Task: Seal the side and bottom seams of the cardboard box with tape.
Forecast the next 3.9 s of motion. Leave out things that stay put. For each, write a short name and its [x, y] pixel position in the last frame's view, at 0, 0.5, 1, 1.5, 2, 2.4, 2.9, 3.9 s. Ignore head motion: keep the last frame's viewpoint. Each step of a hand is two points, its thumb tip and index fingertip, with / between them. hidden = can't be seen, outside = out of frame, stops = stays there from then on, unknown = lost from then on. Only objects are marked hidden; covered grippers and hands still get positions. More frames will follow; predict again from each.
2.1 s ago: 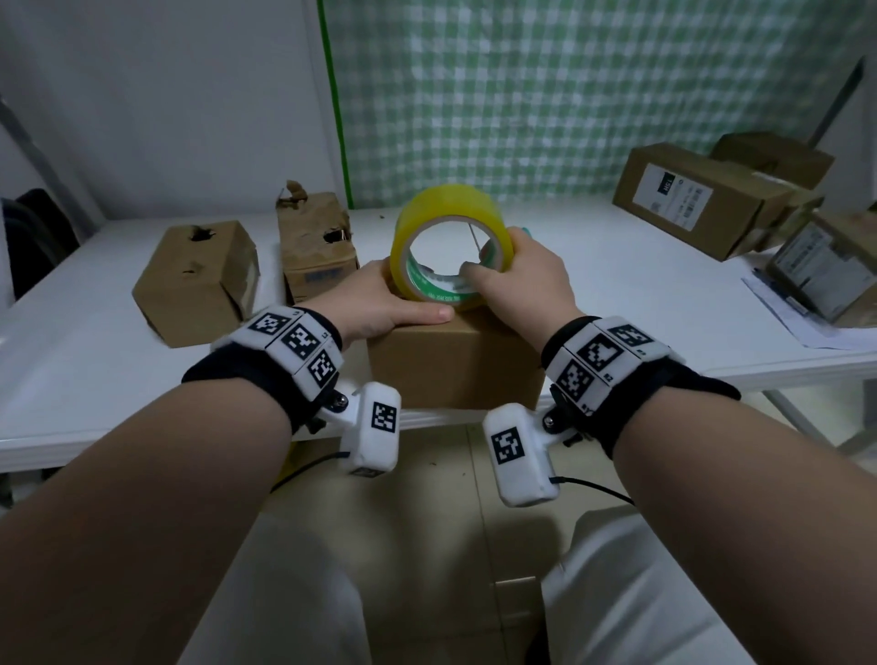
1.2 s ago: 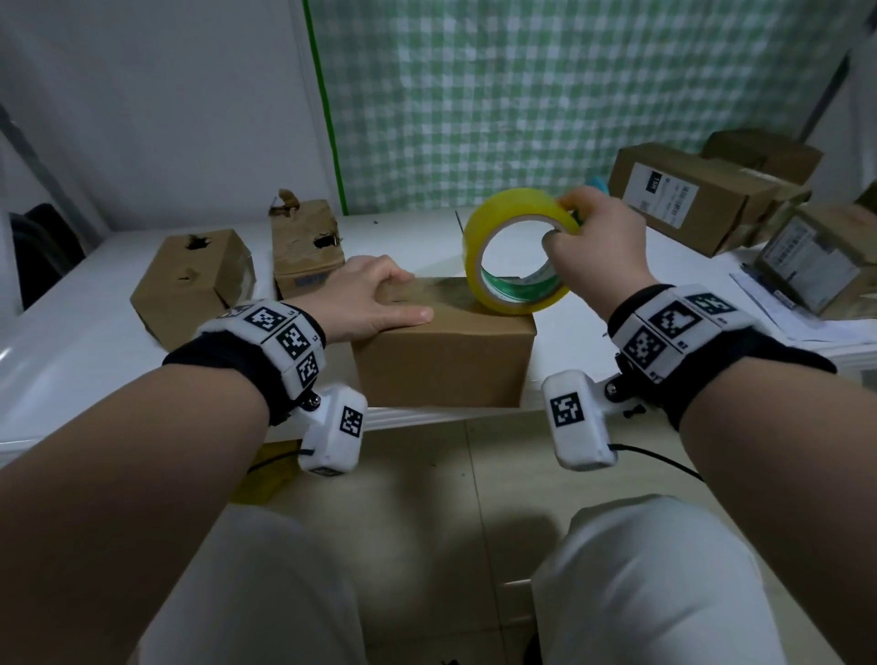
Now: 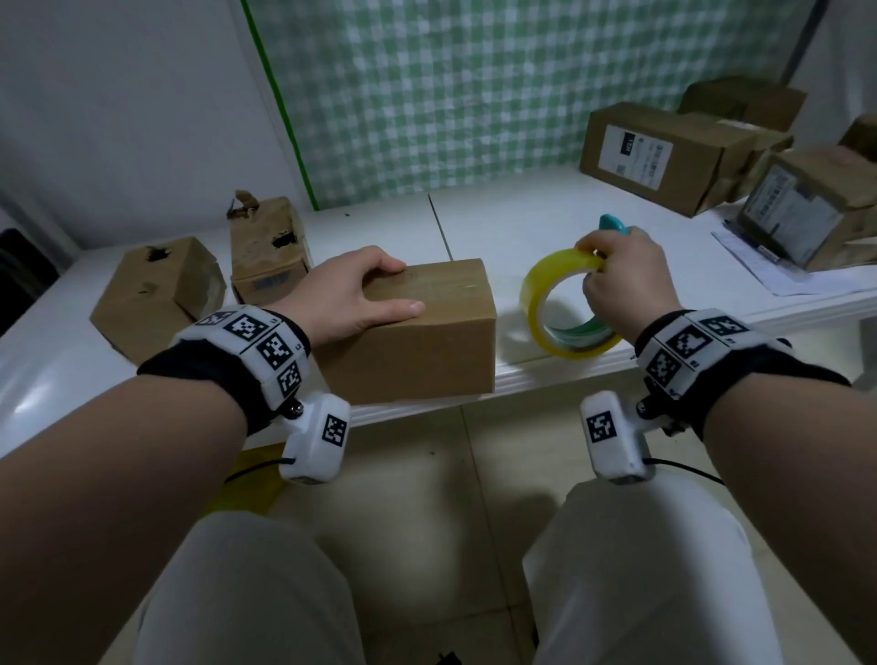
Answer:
yellow tape roll: [571, 304] [535, 329] [522, 372] [435, 410] [430, 426] [436, 444] [437, 429] [423, 433]
plain brown cardboard box: [408, 332] [415, 330] [403, 322] [394, 308] [399, 310] stops
small teal cutter: [612, 225] [560, 249] [553, 303] [511, 363] [468, 426] [468, 434] [471, 417] [459, 417]
left hand: [423, 305]/[406, 269] [466, 349]/[430, 251] [475, 354]/[498, 268] [393, 341]/[425, 265] [388, 338]/[426, 266] [414, 333]/[429, 270] [440, 330]/[423, 264] [408, 386]/[412, 382]
right hand: [602, 267]/[576, 244] [563, 289]/[544, 279] [496, 383]/[517, 345] [429, 403]/[420, 401] [414, 390]/[419, 408] [420, 402]/[420, 414] [418, 387]/[424, 399] [423, 389]/[418, 409]

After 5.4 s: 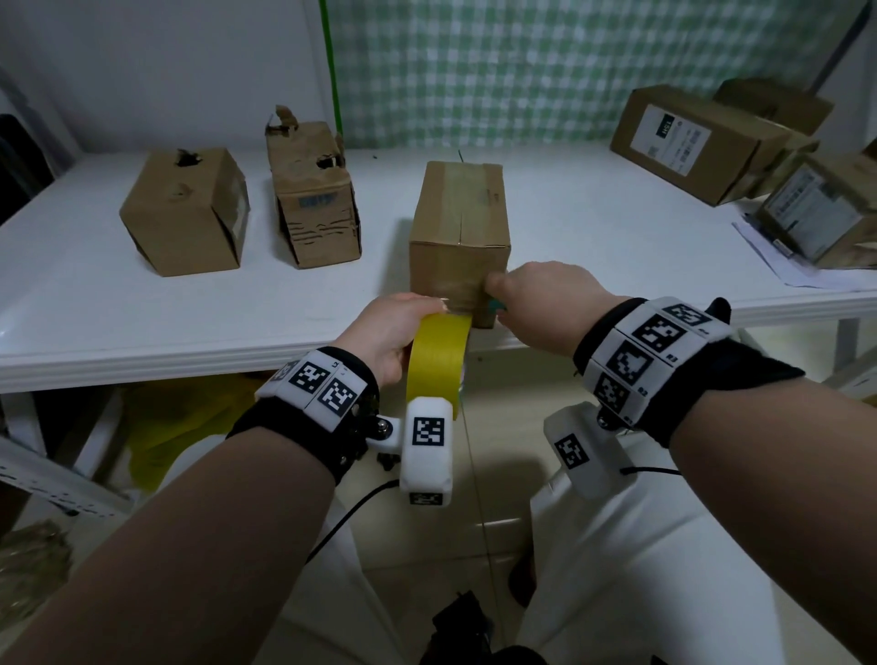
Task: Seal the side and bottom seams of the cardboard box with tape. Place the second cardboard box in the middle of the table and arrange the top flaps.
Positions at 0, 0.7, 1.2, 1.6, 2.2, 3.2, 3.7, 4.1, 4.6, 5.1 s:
yellow tape roll: [437, 362] [338, 287] [378, 278] [380, 275] [356, 270] [433, 210] [321, 225] [236, 238] [257, 248] [277, 282]
plain brown cardboard box: [460, 240] [457, 241] [456, 233] [454, 232] [439, 228] [579, 182] [601, 180] stops
torn cardboard box with exposed corrugation: [314, 192] [314, 192] [314, 192] [314, 192] [314, 192] [314, 192] [314, 192] [308, 184] [346, 156] [381, 172]
small teal cutter: [493, 304] [519, 240] [511, 251] [506, 259] [501, 244] [459, 185] [439, 157] [343, 171] [379, 180] [416, 189]
left hand: [448, 305]/[450, 307] [370, 200]/[351, 230] [430, 206]/[394, 226] [428, 205]/[395, 225] [407, 206]/[383, 224] [451, 196]/[447, 184] [360, 209]/[364, 193] [278, 210]/[278, 199] [287, 227]/[285, 210] [304, 301]/[323, 252]
right hand: [505, 298]/[494, 290] [448, 245]/[502, 225] [430, 274]/[492, 250] [444, 280]/[491, 253] [472, 194]/[481, 231] [577, 149]/[603, 152] [439, 175]/[422, 163] [309, 168]/[319, 147] [350, 186]/[374, 186] [399, 198]/[406, 197]

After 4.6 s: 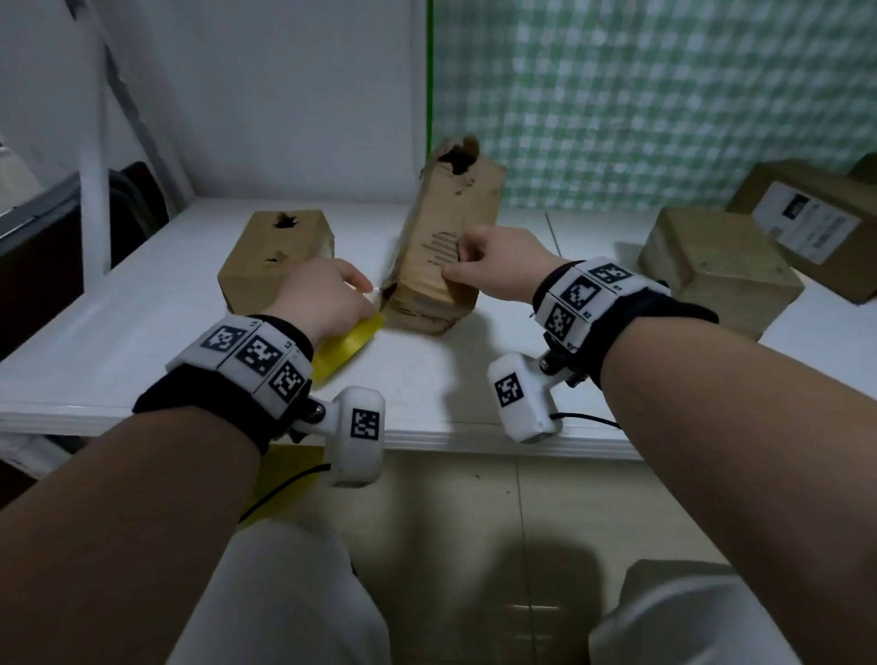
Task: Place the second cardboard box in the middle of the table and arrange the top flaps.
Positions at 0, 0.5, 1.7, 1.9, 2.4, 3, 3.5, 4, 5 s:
yellow tape roll: [345, 346] [361, 384] [410, 381] stops
torn cardboard box with exposed corrugation: [443, 239] [477, 256] [580, 368] [584, 381] [594, 387] [597, 387] [597, 389] [597, 391] [609, 400]
small teal cutter: [472, 261] [512, 276] [603, 280] [603, 301] [611, 307] [590, 330] [587, 326] [595, 317] [643, 278]
left hand: [373, 306]/[373, 287] [380, 386]/[404, 329] [512, 373]/[537, 311] [546, 361]/[537, 331] [545, 350]/[538, 335] [541, 339]/[535, 344] [536, 333]/[536, 337] [546, 325]/[545, 303] [435, 284]/[427, 239]
right hand: [443, 269]/[467, 269] [493, 284]/[500, 282] [566, 286]/[559, 291] [580, 293]/[566, 295] [574, 306]/[563, 308] [545, 336]/[552, 338] [542, 333]/[557, 336] [556, 304]/[557, 318] [621, 258]/[607, 271]

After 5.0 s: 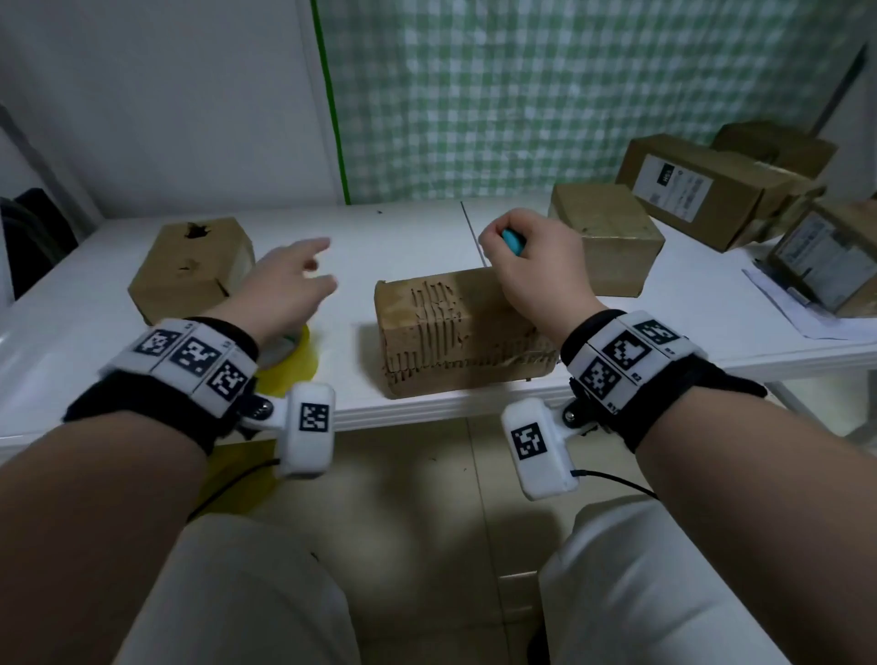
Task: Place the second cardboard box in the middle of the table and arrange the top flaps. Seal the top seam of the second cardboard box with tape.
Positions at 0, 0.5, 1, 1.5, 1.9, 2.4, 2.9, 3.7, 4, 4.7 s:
yellow tape roll: [281, 359] [272, 318] [373, 273] [495, 304] [548, 346] [535, 394] [544, 355] [555, 361] [549, 363] [577, 393]
torn cardboard box with exposed corrugation: [463, 332] [463, 332] [463, 332] [463, 332] [463, 332] [463, 332] [463, 332] [463, 332] [463, 332] [478, 313]
small teal cutter: [513, 241] [466, 255] [453, 269] [519, 275] hidden hidden hidden hidden hidden hidden
left hand: [338, 270]/[329, 230] [296, 313]/[259, 234] [384, 253]/[335, 171] [425, 216]/[418, 219] [434, 203]/[428, 207] [425, 235]/[421, 243] [420, 254]/[415, 258] [410, 241]/[396, 249] [410, 240]/[399, 251] [440, 249]/[426, 270]
right hand: [491, 226]/[484, 239] [421, 244]/[446, 278] [403, 285]/[407, 291] [468, 275]/[471, 291] [483, 262]/[494, 291] [485, 319]/[501, 332] [513, 292]/[522, 312] [500, 296]/[545, 325] [500, 300]/[540, 324] [527, 326]/[562, 346]

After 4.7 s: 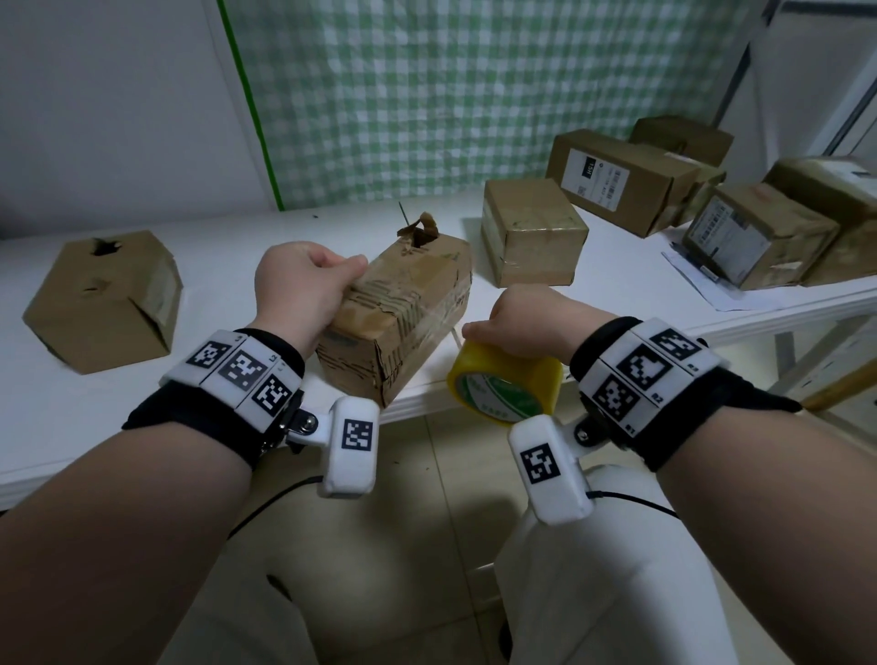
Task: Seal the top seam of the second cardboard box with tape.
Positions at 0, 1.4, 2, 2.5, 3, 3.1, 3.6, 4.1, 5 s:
yellow tape roll: [504, 383] [493, 392] [483, 394] [455, 369] [434, 387] [436, 391] [406, 384] [367, 383] [318, 389]
torn cardboard box with exposed corrugation: [397, 313] [396, 315] [402, 314] [395, 307] [396, 311] [396, 312] [390, 299] [369, 300] [369, 300]
small teal cutter: hidden hidden hidden hidden hidden hidden [459, 371] [436, 358] [361, 311]
left hand: [369, 251]/[356, 273] [355, 275]/[330, 271] [425, 314]/[390, 270] [399, 288]/[385, 269] [396, 324]/[384, 259] [392, 322]/[387, 259] [349, 301]/[324, 326] [357, 329]/[363, 327] [325, 333]/[330, 335]
right hand: [462, 321]/[498, 338] [453, 333]/[486, 344] [450, 329]/[476, 346] [428, 308]/[440, 316] [404, 333]/[414, 342] [408, 337]/[415, 344] [389, 327]/[396, 346] [402, 323]/[399, 344] [338, 321]/[352, 333]

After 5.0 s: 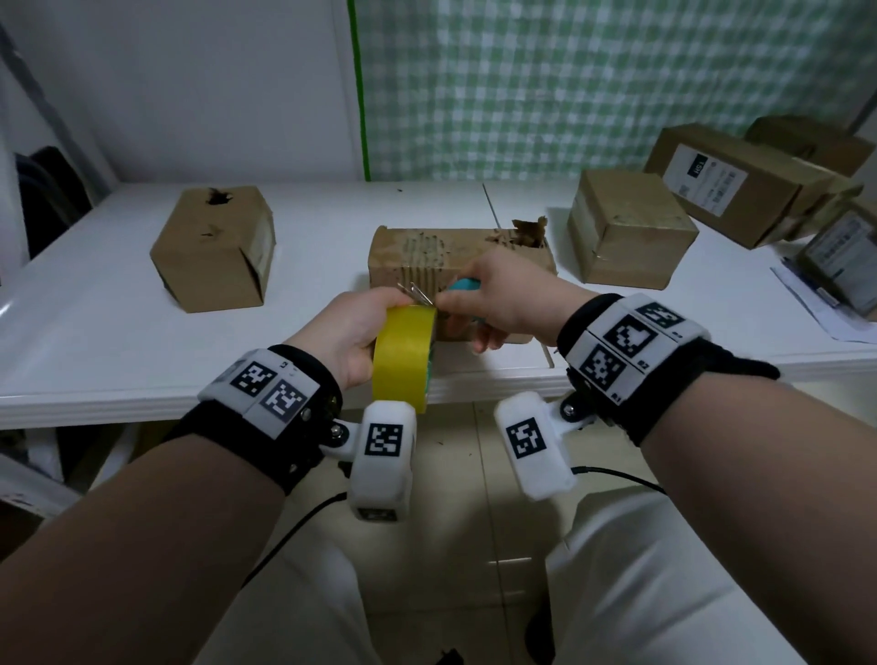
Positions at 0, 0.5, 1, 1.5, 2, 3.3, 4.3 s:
yellow tape roll: [404, 358] [401, 357] [398, 358] [394, 356] [387, 362] [359, 363] [334, 336]
small teal cutter: [460, 287] [449, 274] [424, 282] [433, 286] [450, 264] [429, 275] [488, 233]
left hand: [420, 304]/[420, 307] [414, 300]/[417, 306] [410, 299]/[415, 307] [409, 303]/[409, 310] [411, 311]/[409, 316] [384, 303]/[385, 290] [408, 262]/[385, 218]
right hand: [437, 293]/[446, 307] [438, 288]/[436, 287] [413, 283]/[428, 283] [428, 283]/[436, 278] [434, 269]/[456, 273] [393, 297]/[398, 307] [453, 242]/[453, 244]

